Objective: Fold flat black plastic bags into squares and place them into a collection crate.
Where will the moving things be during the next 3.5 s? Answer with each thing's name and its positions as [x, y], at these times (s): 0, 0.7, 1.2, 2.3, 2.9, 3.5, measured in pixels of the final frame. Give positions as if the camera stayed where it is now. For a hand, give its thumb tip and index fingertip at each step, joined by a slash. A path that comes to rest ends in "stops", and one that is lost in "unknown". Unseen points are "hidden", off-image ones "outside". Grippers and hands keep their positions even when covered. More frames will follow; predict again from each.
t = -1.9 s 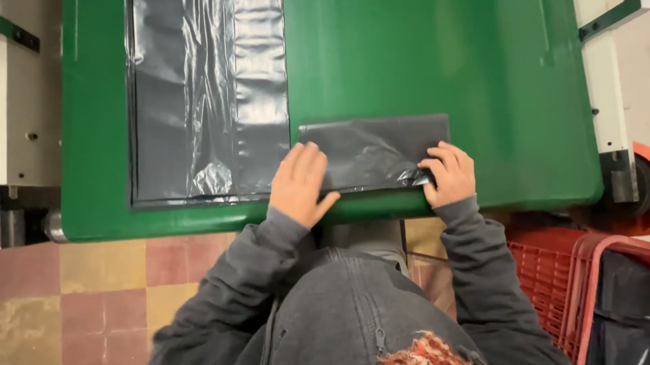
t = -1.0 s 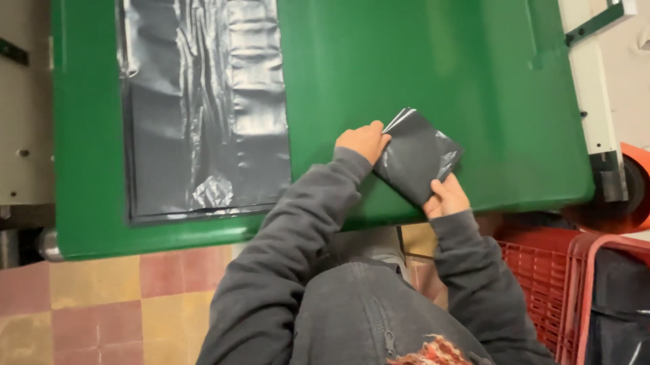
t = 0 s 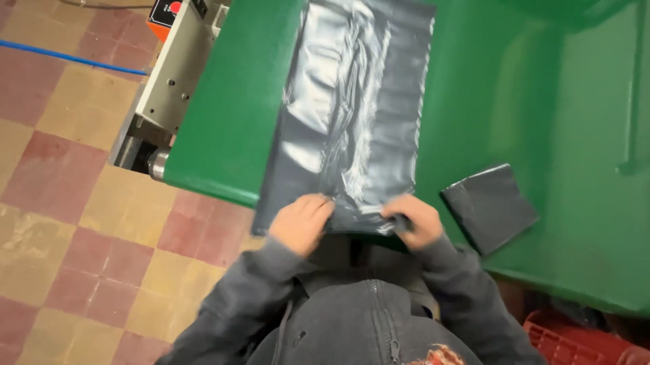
black plastic bag: [350, 120] [376, 111] [376, 113] [375, 135] [397, 163] [412, 147]
left hand: [321, 229]/[331, 205] [323, 52]/[314, 50] [368, 79]/[371, 87] [292, 92]/[326, 103] [376, 169]/[382, 168] [405, 129]/[399, 120]
right hand: [395, 220]/[387, 212] [429, 62]/[440, 50] [414, 74]/[419, 61] [438, 159]/[432, 148] [388, 209]/[376, 196] [416, 170]/[410, 166]

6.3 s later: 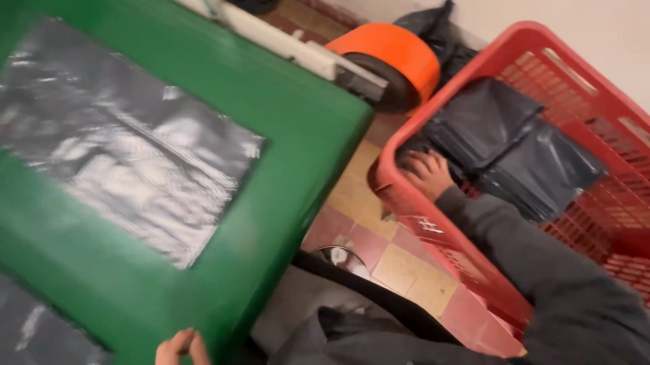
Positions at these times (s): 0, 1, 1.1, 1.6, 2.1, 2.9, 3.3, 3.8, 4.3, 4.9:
black plastic bag: [127, 137] [224, 195] [215, 223] [244, 261] [236, 240] [215, 282] [209, 300] [260, 232] [236, 247] [241, 245]
black plastic bag: [41, 330] [41, 330] [41, 330] [41, 330] [41, 330] [41, 330] [41, 330] [41, 330] [41, 330] [71, 345]
left hand: [197, 340]/[192, 341] [251, 332]/[251, 322] outside [127, 327]/[132, 321] [89, 328]/[74, 335] outside/[128, 354] outside [188, 277]/[208, 282] outside outside
right hand: [414, 190]/[411, 172] [341, 264]/[309, 251] [361, 266]/[333, 259] [188, 229]/[184, 217] [180, 205]/[167, 181] [234, 284]/[218, 291] [226, 346]/[191, 347] [281, 244]/[275, 239] [234, 296]/[235, 276] outside

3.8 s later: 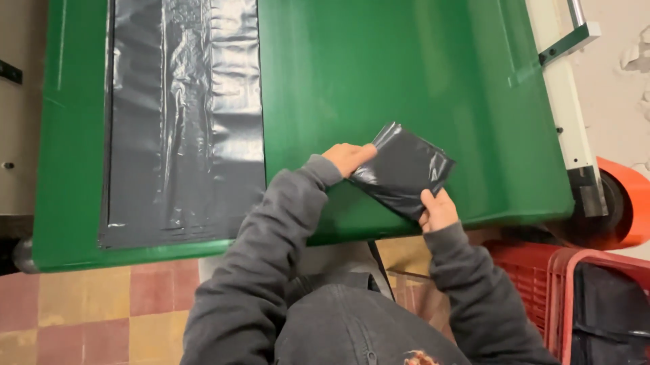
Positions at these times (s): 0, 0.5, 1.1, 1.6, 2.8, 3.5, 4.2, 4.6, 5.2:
black plastic bag: [185, 112] [185, 112] [206, 108] [226, 135] [263, 109] [254, 137] [275, 143] [277, 138] [413, 156]
left hand: [372, 148]/[366, 165] [318, 213]/[297, 182] [243, 232]/[227, 217] [177, 277]/[178, 259] [181, 90]/[169, 67] [161, 151]/[134, 123] [221, 128]/[237, 145] [256, 126]/[236, 120] [423, 142]/[398, 133]
right hand: [422, 193]/[418, 186] [397, 192]/[415, 181] [272, 210]/[256, 173] [287, 243]/[275, 239] [277, 38]/[283, 16] [297, 157]/[289, 145] [285, 177]/[284, 171] [293, 149]/[294, 145] [454, 155]/[484, 141]

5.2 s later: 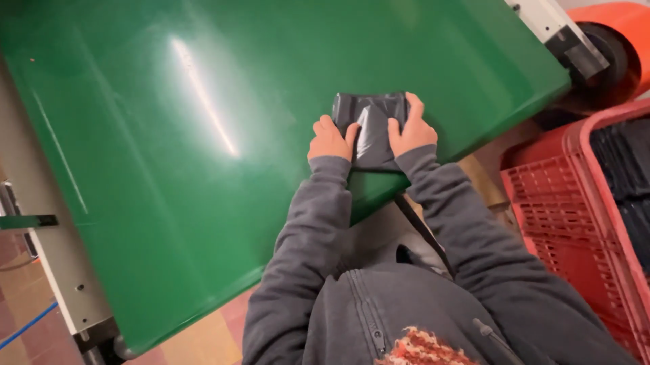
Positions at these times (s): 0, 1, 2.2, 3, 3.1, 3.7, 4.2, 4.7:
black plastic bag: [372, 130] [629, 184] hidden hidden hidden hidden hidden hidden
black plastic bag: hidden hidden [370, 93] [328, 173] [314, 178] [319, 149] [304, 152] [308, 181]
left hand: [355, 122]/[328, 125] [334, 207]/[326, 201] [391, 224]/[380, 182] [312, 270]/[314, 256] [277, 226]/[277, 217] [240, 138]/[235, 142] [283, 152]/[296, 144] [243, 201]/[243, 188]
right hand: [392, 118]/[413, 90] [635, 197]/[649, 194] [468, 135]/[487, 106] [499, 178]/[487, 178] [470, 153]/[452, 149] [312, 93]/[304, 58] [305, 92]/[300, 79] [366, 175]/[356, 170]

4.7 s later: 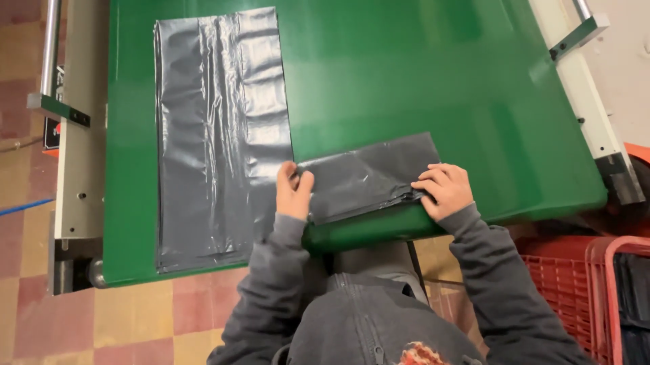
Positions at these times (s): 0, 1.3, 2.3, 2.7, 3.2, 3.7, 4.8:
black plastic bag: [368, 177] [373, 180] [381, 177] stops
black plastic bag: [221, 140] [221, 140] [221, 140] [228, 147] [276, 171] [293, 132] [280, 160]
left hand: [303, 171]/[301, 161] [351, 231]/[352, 227] [305, 258]/[278, 215] [270, 260]/[261, 248] [204, 252]/[196, 249] [211, 95]/[202, 96] [238, 208]/[229, 190]
right hand: [423, 194]/[417, 185] [359, 237]/[352, 212] [354, 233]/[359, 192] [282, 267]/[263, 226] [356, 203]/[355, 195] [299, 75]/[302, 57] [299, 188]/[281, 167]

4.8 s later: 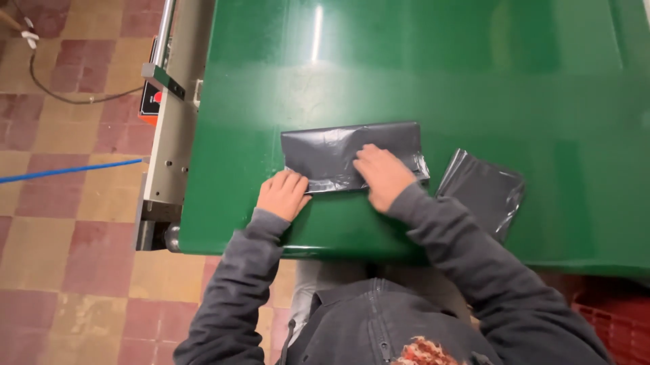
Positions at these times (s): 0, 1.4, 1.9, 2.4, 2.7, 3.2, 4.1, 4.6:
black plastic bag: [350, 157] [493, 161] [510, 178] outside outside outside hidden hidden
black plastic bag: hidden hidden hidden hidden hidden [609, 56] [533, 141] [484, 163]
left hand: [309, 198]/[303, 179] [477, 142]/[453, 124] [492, 167]/[493, 154] [520, 208]/[536, 190] [488, 201]/[493, 191] [496, 222]/[499, 201] [474, 241]/[491, 229] [445, 119]/[435, 113]
right hand: [372, 189]/[358, 164] [519, 166]/[551, 149] [514, 172]/[550, 128] outside outside outside [592, 287]/[599, 261] [552, 104]/[556, 95]

